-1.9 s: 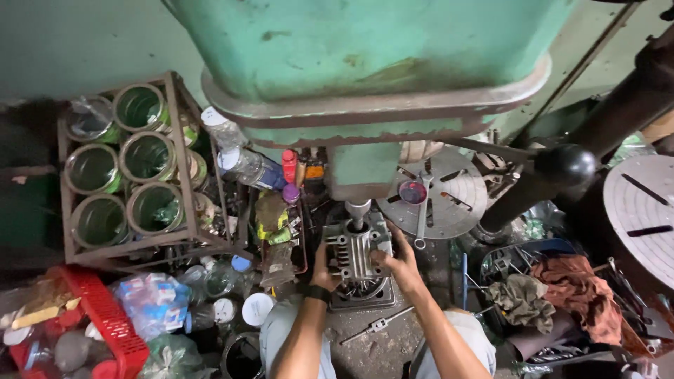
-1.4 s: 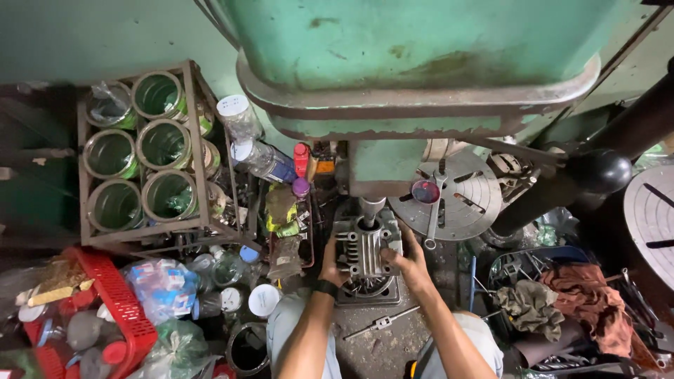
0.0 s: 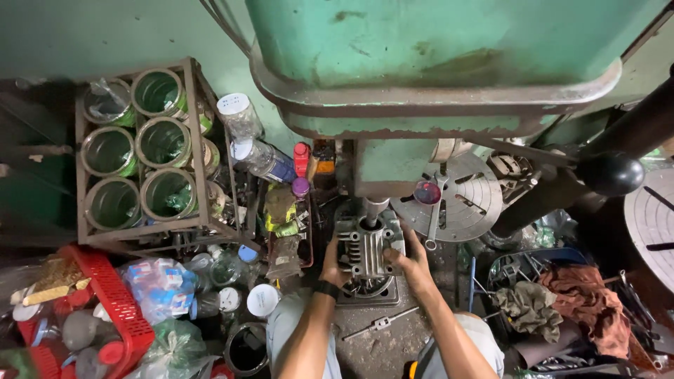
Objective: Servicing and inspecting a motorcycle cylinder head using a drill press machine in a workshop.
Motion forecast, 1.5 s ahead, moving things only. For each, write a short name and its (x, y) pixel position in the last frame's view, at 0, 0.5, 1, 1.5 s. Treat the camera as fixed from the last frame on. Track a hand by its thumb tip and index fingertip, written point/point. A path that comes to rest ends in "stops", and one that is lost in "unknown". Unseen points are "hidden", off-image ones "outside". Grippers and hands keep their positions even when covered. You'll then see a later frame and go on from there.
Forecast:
right hand: (388, 252)/(396, 221) (385, 251)/(397, 220) (387, 252)/(398, 222) (424, 238)/(434, 222)

